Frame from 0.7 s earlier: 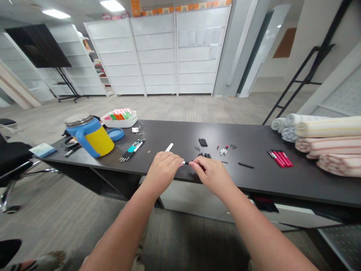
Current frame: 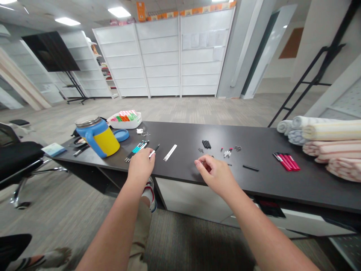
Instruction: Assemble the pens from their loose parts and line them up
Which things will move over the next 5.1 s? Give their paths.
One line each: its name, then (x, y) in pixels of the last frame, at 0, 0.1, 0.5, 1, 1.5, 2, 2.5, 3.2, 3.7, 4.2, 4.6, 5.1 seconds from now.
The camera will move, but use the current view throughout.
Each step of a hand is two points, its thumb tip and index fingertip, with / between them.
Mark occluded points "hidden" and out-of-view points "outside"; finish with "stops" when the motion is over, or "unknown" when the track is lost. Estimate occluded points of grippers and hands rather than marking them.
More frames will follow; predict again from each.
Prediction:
white pen with black grip: (151, 155) (151, 154) (155, 146) (155, 151) (158, 152) stops
white pen with black grip: hidden hidden hidden hidden hidden (148, 151) (143, 138) (182, 155) (183, 156) (183, 162) (184, 167) (184, 165)
left hand: (153, 154)/(153, 153) (153, 153)/(154, 152) (154, 148)/(156, 145) (154, 151)/(157, 148) (160, 153)/(161, 154) (143, 153)/(141, 155) (147, 143)/(145, 143) (184, 154)/(182, 151) (184, 154)/(182, 154) (184, 165)/(189, 162) (187, 168)/(189, 170) (185, 167)/(187, 167)

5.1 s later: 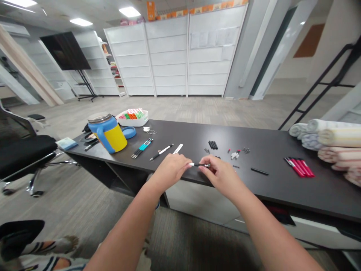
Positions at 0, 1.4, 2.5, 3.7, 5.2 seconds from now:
white pen with black grip: (191, 164) (191, 165) (190, 160) stops
left hand: (191, 166)/(193, 167) (190, 166)/(191, 167) (187, 161)/(186, 164) stops
right hand: (200, 167)/(200, 166) (199, 167)/(197, 167) (208, 159)/(207, 157) (220, 153)/(216, 153) (242, 156)/(243, 152)

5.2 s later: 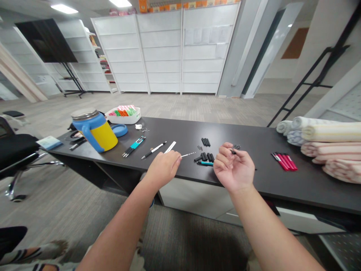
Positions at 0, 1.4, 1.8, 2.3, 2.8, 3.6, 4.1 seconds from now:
left hand: (180, 159)/(179, 162) (179, 162)/(185, 156) (181, 164)/(186, 159) (181, 163)/(184, 162) stops
right hand: (233, 153)/(234, 149) (192, 162)/(191, 160) (190, 163)/(189, 161) (189, 162)/(188, 167) (189, 163)/(188, 167) (187, 166)/(187, 164) (187, 165)/(187, 164)

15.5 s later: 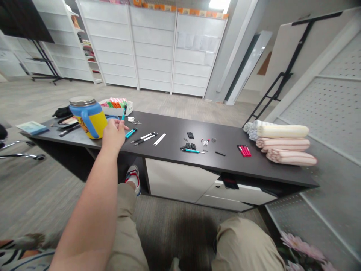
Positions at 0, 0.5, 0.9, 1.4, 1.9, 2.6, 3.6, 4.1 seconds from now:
teal pen with black grip: (123, 119) (124, 119) (122, 120) (120, 120) (117, 119) (180, 185) (177, 149) (180, 156)
bunch of red pens: (244, 151) (244, 151) (244, 151) (249, 149) (248, 149) (252, 153) stops
left hand: (123, 123)/(123, 123) (124, 125)/(122, 126) (123, 127)/(121, 127) (122, 127)/(119, 128) (120, 127)/(117, 125) (174, 189)/(177, 184) (177, 150)/(174, 152) (179, 158)/(176, 155)

